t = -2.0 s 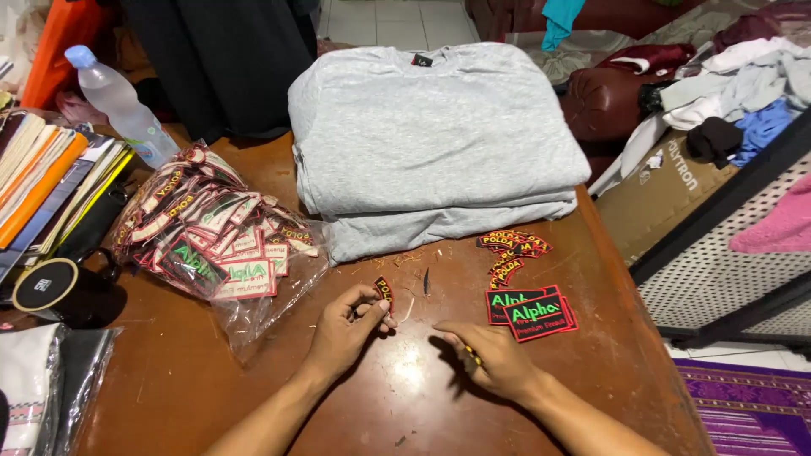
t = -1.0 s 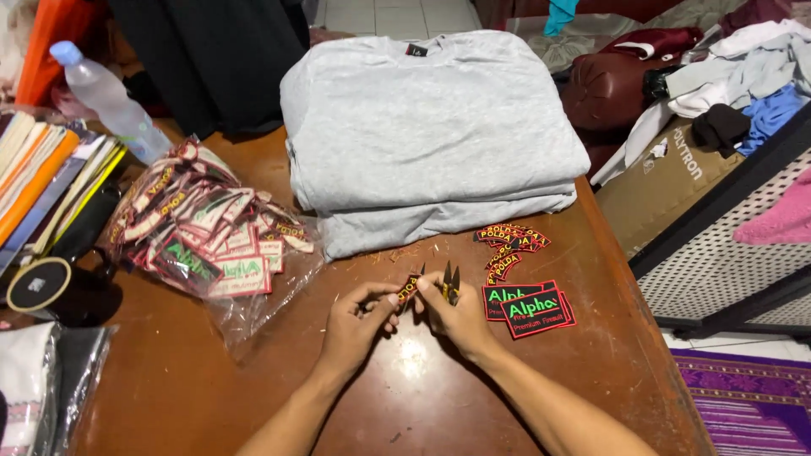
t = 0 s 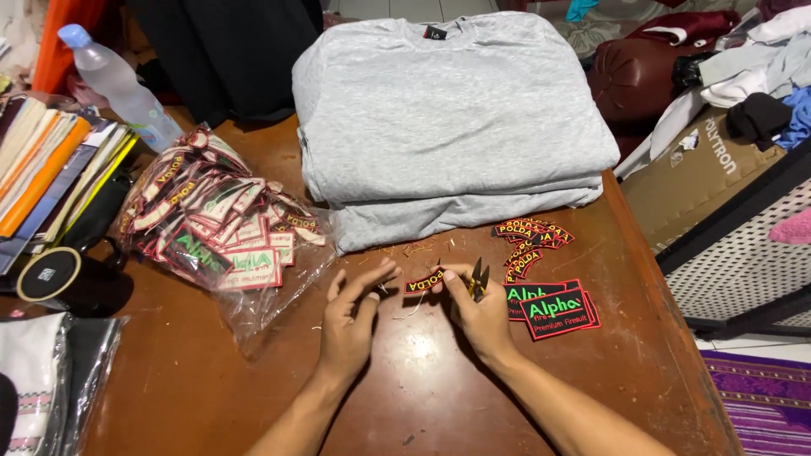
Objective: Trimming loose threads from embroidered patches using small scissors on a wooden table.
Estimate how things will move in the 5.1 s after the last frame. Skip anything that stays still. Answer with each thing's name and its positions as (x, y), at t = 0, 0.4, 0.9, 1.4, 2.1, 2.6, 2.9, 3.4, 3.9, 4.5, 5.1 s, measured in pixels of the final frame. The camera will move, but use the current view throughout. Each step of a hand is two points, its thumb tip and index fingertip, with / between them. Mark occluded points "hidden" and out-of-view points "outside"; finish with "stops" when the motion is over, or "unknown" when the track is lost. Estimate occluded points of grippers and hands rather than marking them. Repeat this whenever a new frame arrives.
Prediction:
curved POLDA embroidered patch: (424, 282) (418, 299) (400, 306) (407, 302) (432, 307) (433, 314) (430, 315) (437, 312) (436, 316) (444, 303) (435, 306)
yellow-handled thread snips: (478, 281) (464, 296) (456, 305) (443, 321) (478, 313) (470, 317) (463, 327) (479, 315) (476, 317) (486, 311) (488, 307)
left hand: (374, 294)/(392, 266) (409, 299)/(415, 293) (400, 298)/(398, 281) (404, 302)/(398, 288) (417, 312)/(421, 305) (421, 315)/(427, 310) (418, 315)/(428, 312) (393, 312)/(406, 292) (378, 311)/(392, 291) (370, 311)/(403, 339) (440, 332)/(429, 288)
right hand: (446, 275)/(437, 271) (433, 287)/(423, 290) (432, 296)/(430, 309) (415, 319)/(416, 318) (447, 305)/(446, 317) (444, 309)/(442, 327) (435, 324)/(429, 306) (453, 303)/(446, 303) (450, 306)/(443, 305) (460, 299)/(454, 296) (455, 298)/(456, 300)

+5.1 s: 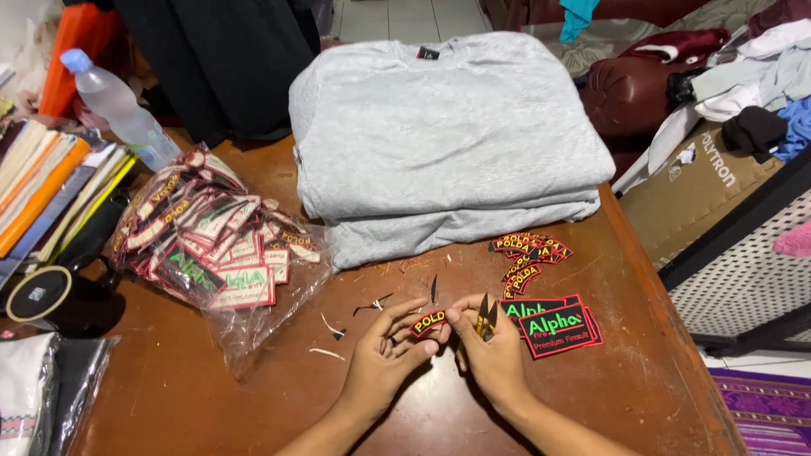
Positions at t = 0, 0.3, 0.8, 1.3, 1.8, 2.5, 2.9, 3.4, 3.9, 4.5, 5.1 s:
curved POLDA embroidered patch: (431, 320) (425, 318) (421, 316) (407, 312) (409, 309) (410, 310) (412, 311) (408, 311) (406, 307) stops
yellow-handled thread snips: (485, 320) (482, 321) (478, 320) (458, 312) (445, 324) (441, 324) (440, 322) (440, 323) (438, 322) (434, 327) (434, 319)
left hand: (435, 347)/(424, 302) (426, 333)/(422, 310) (423, 334)/(418, 309) (405, 319)/(409, 312) (395, 313)/(414, 310) (405, 320)/(419, 310) (407, 324)/(419, 312) (402, 320)/(415, 309) (398, 316)/(413, 303) (399, 318)/(412, 307) (403, 317)/(408, 312)
right hand: (451, 312)/(453, 314) (446, 314)/(448, 316) (447, 317)/(445, 323) (452, 317)/(448, 292) (434, 332)/(427, 298) (432, 332)/(429, 299) (432, 330)/(427, 297) (428, 336)/(428, 299) (428, 334)/(428, 301) (425, 340)/(422, 306) (434, 332)/(430, 296)

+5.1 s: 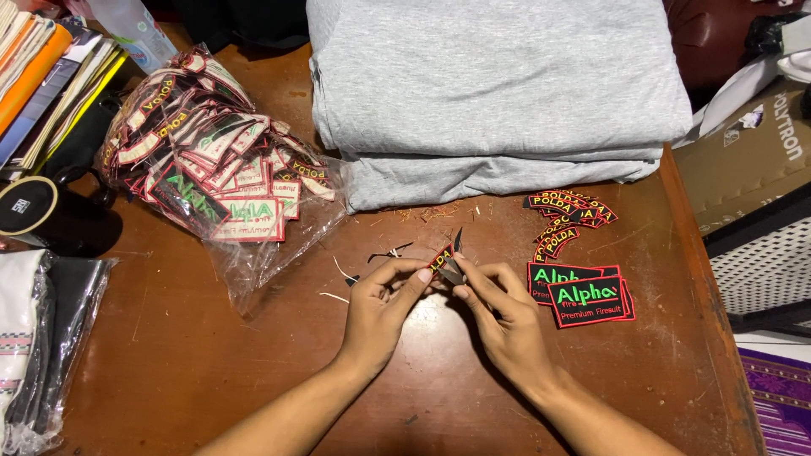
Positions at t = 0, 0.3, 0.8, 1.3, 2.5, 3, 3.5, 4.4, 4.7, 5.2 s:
yellow-handled thread snips: (461, 281) (460, 281) (460, 282) (460, 283) (475, 267) (462, 278) (461, 279) (458, 282) stops
right hand: (458, 295)/(459, 256) (460, 295)/(457, 261) (463, 294)/(455, 264) (464, 294)/(455, 265) (475, 285)/(477, 249) (458, 296)/(463, 258) (457, 296)/(464, 258) (459, 297)/(458, 267) (462, 295)/(457, 265) (456, 298)/(453, 267)

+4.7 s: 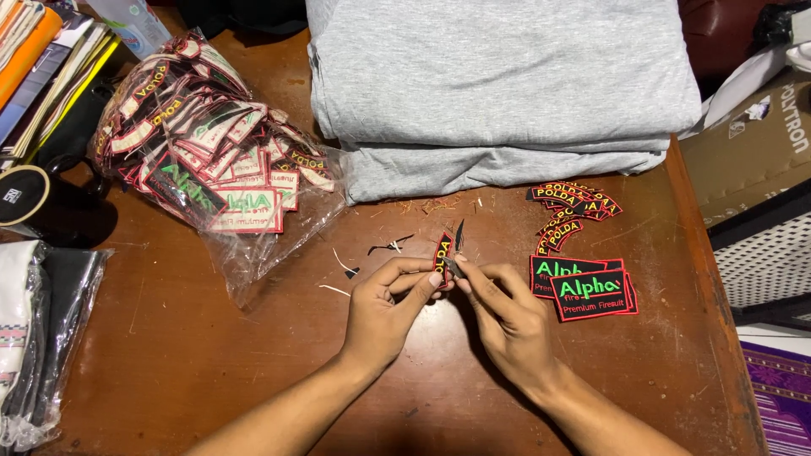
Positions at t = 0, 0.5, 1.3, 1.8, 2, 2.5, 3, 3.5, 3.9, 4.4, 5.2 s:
curved POLDA embroidered patch: (441, 257) (443, 256) (444, 255) (437, 253) (434, 253) (434, 262) (433, 269) (431, 272) (433, 272) (435, 274) (443, 278)
yellow-handled thread snips: (461, 275) (456, 277) (458, 278) (467, 269) (478, 260) (454, 277) (459, 271) stops
right hand: (464, 289)/(460, 259) (458, 293)/(455, 260) (461, 293)/(456, 262) (468, 284)/(466, 251) (478, 275)/(482, 240) (455, 294)/(455, 261) (462, 288)/(465, 253) (460, 289)/(463, 253) stops

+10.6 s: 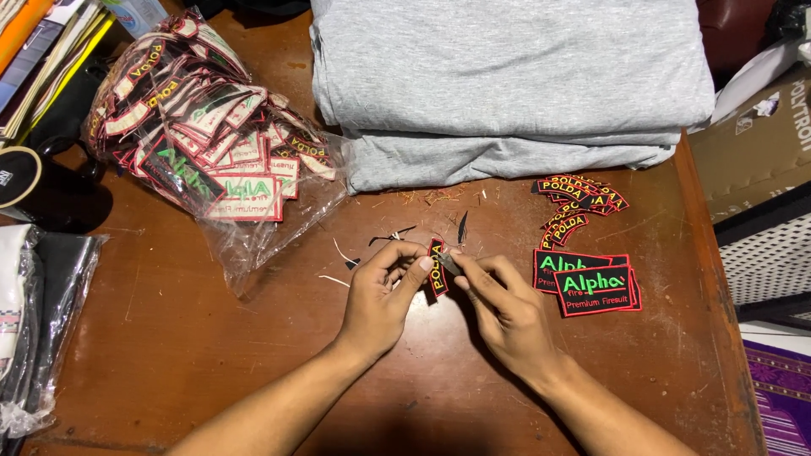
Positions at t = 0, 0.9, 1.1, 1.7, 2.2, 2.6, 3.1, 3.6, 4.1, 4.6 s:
curved POLDA embroidered patch: (437, 267) (464, 284) (457, 267) (438, 252) (435, 248) (436, 248) (438, 248) (441, 248) (440, 247) (446, 242)
yellow-handled thread snips: (456, 267) (506, 271) (513, 267) (474, 268) (464, 274) (461, 273) (462, 273) (461, 270) stops
left hand: (428, 261)/(431, 265) (461, 297)/(461, 290) (441, 273)/(445, 269) (420, 251)/(424, 253) (419, 251)/(423, 252) (420, 252)/(424, 253) (420, 254)/(425, 254) (425, 257)/(436, 251) (423, 256)/(435, 246) (430, 259)/(439, 249)
right hand: (460, 285)/(456, 253) (477, 262)/(477, 259) (479, 257)/(476, 257) (461, 279)/(469, 262) (454, 289)/(454, 246) stops

